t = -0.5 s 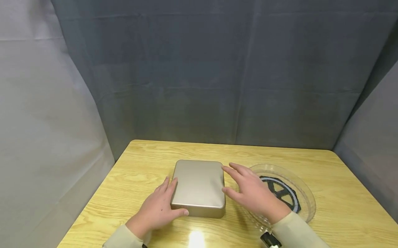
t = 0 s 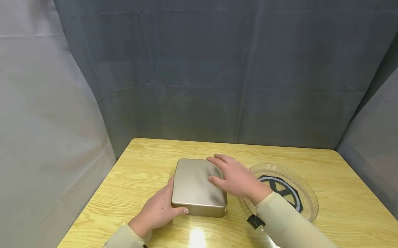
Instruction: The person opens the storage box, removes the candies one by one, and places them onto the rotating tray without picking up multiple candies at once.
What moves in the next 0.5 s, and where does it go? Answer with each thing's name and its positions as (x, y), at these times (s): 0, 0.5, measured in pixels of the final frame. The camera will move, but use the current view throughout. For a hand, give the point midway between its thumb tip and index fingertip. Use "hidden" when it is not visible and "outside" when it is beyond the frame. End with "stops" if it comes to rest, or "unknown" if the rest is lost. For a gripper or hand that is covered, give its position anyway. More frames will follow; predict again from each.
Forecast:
right hand: (213, 166) (192, 160)

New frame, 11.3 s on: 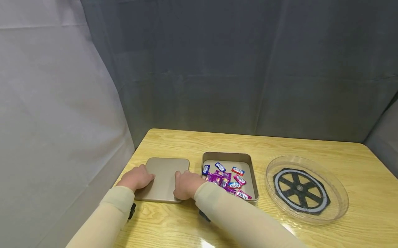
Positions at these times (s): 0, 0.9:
left hand: (155, 172) (191, 164)
right hand: (185, 183) (207, 171)

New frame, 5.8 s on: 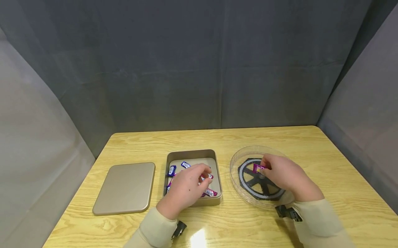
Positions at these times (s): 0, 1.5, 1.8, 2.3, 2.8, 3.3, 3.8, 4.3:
purple wrapped candy: (260, 169) hidden hidden hidden hidden hidden (269, 178) (269, 178)
purple wrapped candy: hidden hidden hidden hidden hidden (197, 182) (203, 177) (213, 177)
left hand: (217, 175) (206, 183) (207, 184) (207, 190) (206, 190) (205, 182) (211, 176) (216, 176)
right hand: (265, 169) (247, 172) (243, 175) (242, 176) (240, 176) (238, 177) (228, 177) (221, 177)

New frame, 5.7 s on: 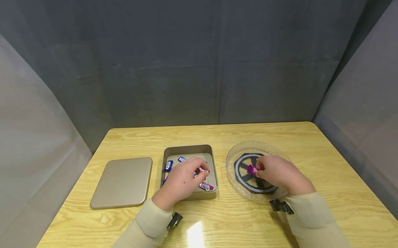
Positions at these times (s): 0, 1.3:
right hand: (262, 173) (247, 168)

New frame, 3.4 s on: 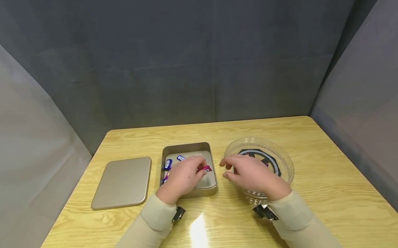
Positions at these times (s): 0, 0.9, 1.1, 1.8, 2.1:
pink and white wrapped candy: (205, 169) (212, 171) (213, 172) (219, 171) (227, 169)
left hand: (211, 170) (218, 170) (219, 171) stops
right hand: (227, 169) (218, 172) (219, 173) (224, 172) (234, 170)

